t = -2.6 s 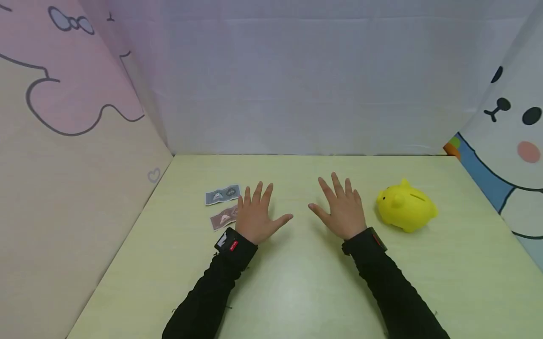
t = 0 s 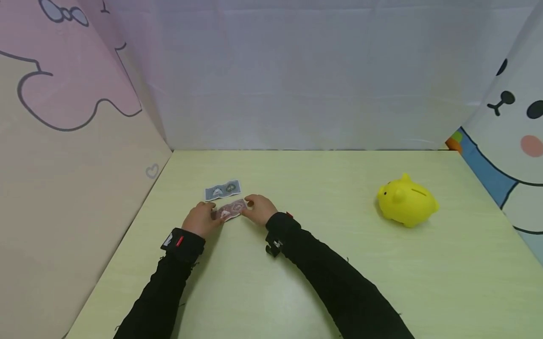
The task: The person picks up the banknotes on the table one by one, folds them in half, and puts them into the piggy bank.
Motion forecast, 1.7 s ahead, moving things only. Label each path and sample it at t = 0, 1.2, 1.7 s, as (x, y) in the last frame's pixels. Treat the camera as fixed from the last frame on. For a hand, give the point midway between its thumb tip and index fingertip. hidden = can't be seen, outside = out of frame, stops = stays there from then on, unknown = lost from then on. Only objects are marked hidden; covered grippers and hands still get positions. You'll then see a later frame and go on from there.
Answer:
right hand: (242, 205) (244, 205) (250, 213)

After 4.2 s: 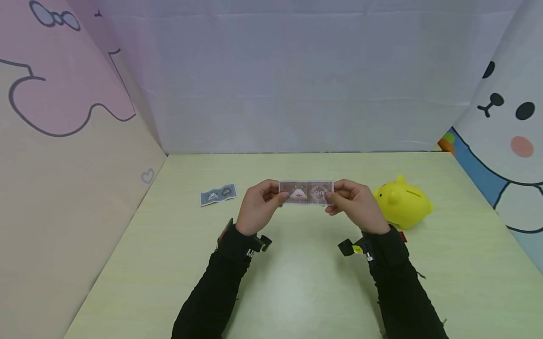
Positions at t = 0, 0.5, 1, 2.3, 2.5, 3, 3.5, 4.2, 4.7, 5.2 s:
left hand: (287, 194) (285, 194) (286, 190) (301, 195) stops
right hand: (327, 197) (324, 196) (323, 195) (312, 199) (311, 199) (310, 200) (307, 197) (310, 192) (307, 194) (307, 197)

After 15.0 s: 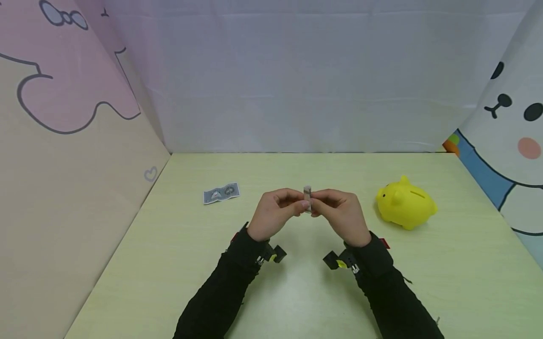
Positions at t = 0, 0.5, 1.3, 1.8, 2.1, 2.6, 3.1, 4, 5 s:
pink-brown banknote: (307, 199) (306, 200) (310, 206) (310, 210) (311, 209) (312, 209) (310, 209) (306, 206) (306, 206)
left hand: (306, 203) (305, 203) (310, 209) (311, 212) (312, 212) (312, 211) (310, 211) (306, 208) (306, 208)
right hand: (306, 199) (306, 201) (309, 197) (309, 199) (310, 200) (312, 199) (310, 199) (373, 184) (409, 197)

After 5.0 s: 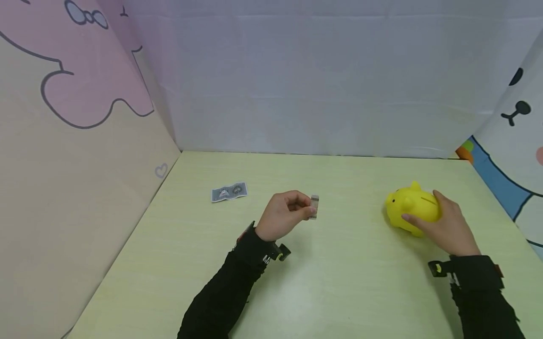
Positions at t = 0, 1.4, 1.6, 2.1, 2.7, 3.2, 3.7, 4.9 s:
yellow piggy bank: (414, 210) (395, 212) (387, 211) (368, 214) (348, 216) (331, 220) (318, 224) (307, 230)
right hand: (420, 202) (395, 204) (388, 204) (369, 207) (347, 211) (329, 216) (315, 221) (303, 226)

